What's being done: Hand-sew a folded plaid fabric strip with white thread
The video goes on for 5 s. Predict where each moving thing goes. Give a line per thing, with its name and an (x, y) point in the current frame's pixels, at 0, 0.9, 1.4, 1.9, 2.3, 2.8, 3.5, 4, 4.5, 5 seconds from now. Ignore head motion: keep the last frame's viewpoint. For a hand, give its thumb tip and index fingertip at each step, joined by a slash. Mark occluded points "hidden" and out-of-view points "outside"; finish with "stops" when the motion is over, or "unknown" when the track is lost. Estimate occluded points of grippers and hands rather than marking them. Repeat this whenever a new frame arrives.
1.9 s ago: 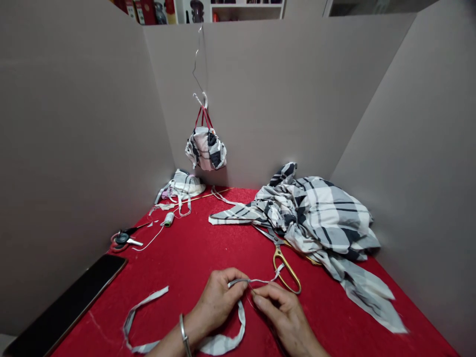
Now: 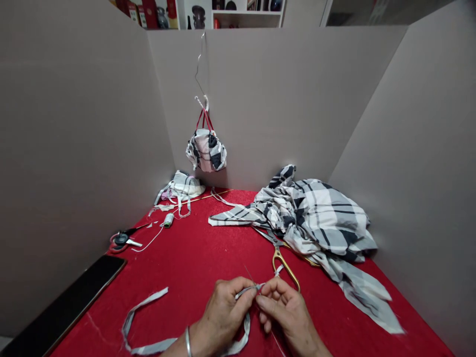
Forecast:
narrow plaid fabric strip: (247, 321) (248, 328) (239, 315) (239, 319) (237, 315) (271, 286) (245, 313) stops
sewing needle with white thread: (256, 289) (275, 250) (272, 264) (268, 275) (266, 283) (291, 285) (265, 298) (257, 292) stops
left hand: (254, 289)/(258, 301) (255, 298)/(258, 303) (242, 284)/(245, 289) (247, 292)/(249, 294) (245, 286)/(242, 294) (267, 291)/(269, 303) (255, 285)/(258, 292) (252, 287)/(256, 291) stops
right hand: (259, 294)/(262, 297) (282, 249)/(282, 258) unknown

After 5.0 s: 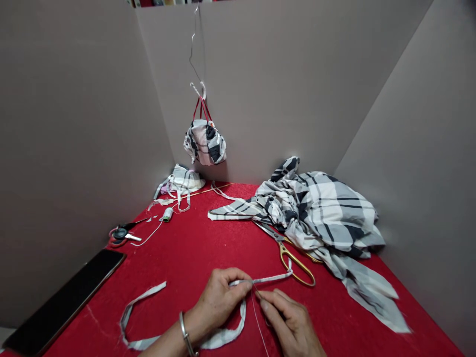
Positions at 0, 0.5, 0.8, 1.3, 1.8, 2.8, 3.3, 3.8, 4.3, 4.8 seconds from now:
sewing needle with white thread: (255, 290) (256, 289) (256, 288) (257, 287) (260, 290) (311, 252) (302, 262) (296, 270) (291, 275) (290, 276)
left hand: (249, 284)/(254, 289) (252, 282)/(254, 289) (254, 282)/(255, 289) (255, 282)/(256, 288) (258, 288)/(260, 296) (246, 285)/(250, 293) (243, 284)/(247, 291) (245, 287)/(248, 292) (249, 290)/(249, 298) (246, 284)/(251, 294)
right hand: (263, 301)/(252, 294) (263, 299)/(251, 294) (264, 299)/(253, 293) (264, 298)/(252, 290) (265, 293)/(261, 298) (327, 244)/(322, 247) unknown

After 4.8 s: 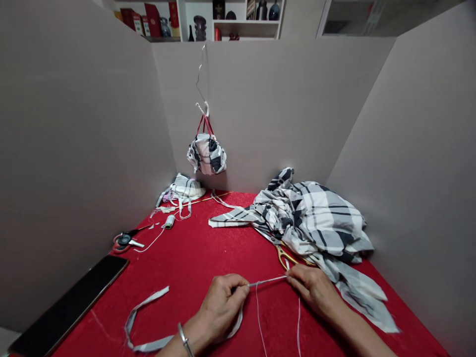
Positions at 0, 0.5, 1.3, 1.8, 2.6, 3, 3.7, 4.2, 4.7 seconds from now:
sewing needle with white thread: (288, 280) (262, 295) (300, 279) (367, 261) (259, 293) (259, 294) (259, 290) (259, 294) (261, 290)
left hand: (247, 286)/(251, 296) (249, 287)/(253, 295) (251, 285)/(256, 292) (251, 285)/(256, 293) (252, 286)/(256, 293) stops
right hand: (288, 276)/(287, 283) (265, 291)/(264, 304) (307, 273)/(305, 282) (362, 276)/(361, 271) (265, 299)/(264, 317) (264, 300)/(265, 317) (265, 299)/(260, 310) (264, 301)/(267, 313) (266, 296)/(266, 307)

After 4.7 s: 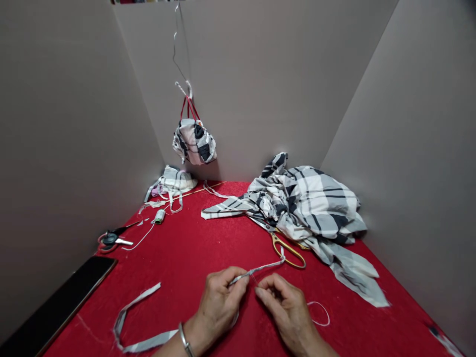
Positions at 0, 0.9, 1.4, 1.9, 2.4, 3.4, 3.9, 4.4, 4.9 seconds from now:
narrow plaid fabric strip: (237, 315) (175, 336) (235, 313) (233, 310) (228, 310) (220, 279) (220, 301) (224, 302) (225, 303)
sewing needle with white thread: (254, 281) (260, 287) (330, 263) (313, 271) (298, 278) (245, 277) (234, 282) stops
left hand: (247, 277)/(251, 284) (252, 289)/(255, 299) (243, 278)/(245, 291) (237, 273)/(239, 286) (230, 277)/(232, 282) (227, 277)/(228, 274) (225, 272)/(230, 281) stops
right hand: (259, 287)/(259, 296) (261, 282)/(257, 276) (351, 243)/(342, 246) unknown

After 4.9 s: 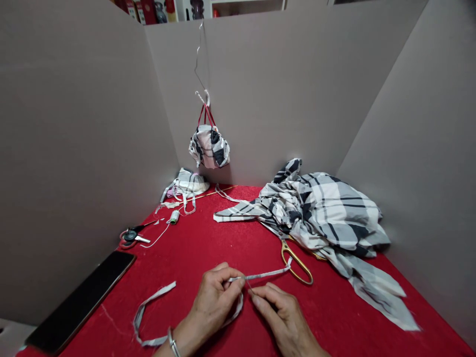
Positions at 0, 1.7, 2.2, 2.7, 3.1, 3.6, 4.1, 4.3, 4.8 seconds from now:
narrow plaid fabric strip: (240, 305) (259, 291) (238, 306) (238, 311) (241, 311) (239, 296) (205, 289) (214, 304) (249, 300)
sewing needle with white thread: (248, 286) (265, 285) (312, 278) (361, 271) (258, 293) (302, 291) (303, 300) (304, 303) (284, 335)
left hand: (242, 277)/(247, 287) (254, 294)/(257, 307) (240, 275)/(243, 284) (241, 283)/(243, 290) (244, 290)/(247, 296) (227, 308)/(237, 306) (156, 305)/(157, 302) (183, 308)/(187, 283) (242, 295)/(246, 293)
right hand: (255, 294)/(245, 300) (273, 283)/(267, 290) unknown

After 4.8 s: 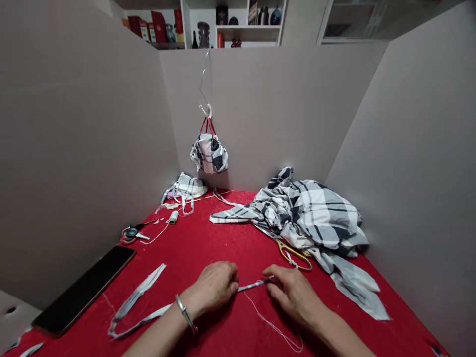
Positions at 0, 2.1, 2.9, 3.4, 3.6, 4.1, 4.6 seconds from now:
narrow plaid fabric strip: (239, 290) (226, 286) (232, 278) (231, 279) (231, 284) (234, 281) (232, 278)
sewing needle with white thread: (269, 319) (274, 291) (266, 289) (269, 289) (274, 288) (279, 286) (280, 285)
right hand: (271, 284)/(262, 278) (274, 276)/(275, 279) (267, 274)/(271, 277) (272, 274)/(277, 278) (276, 271)/(281, 276) (280, 268)/(285, 272) (280, 269)/(285, 273)

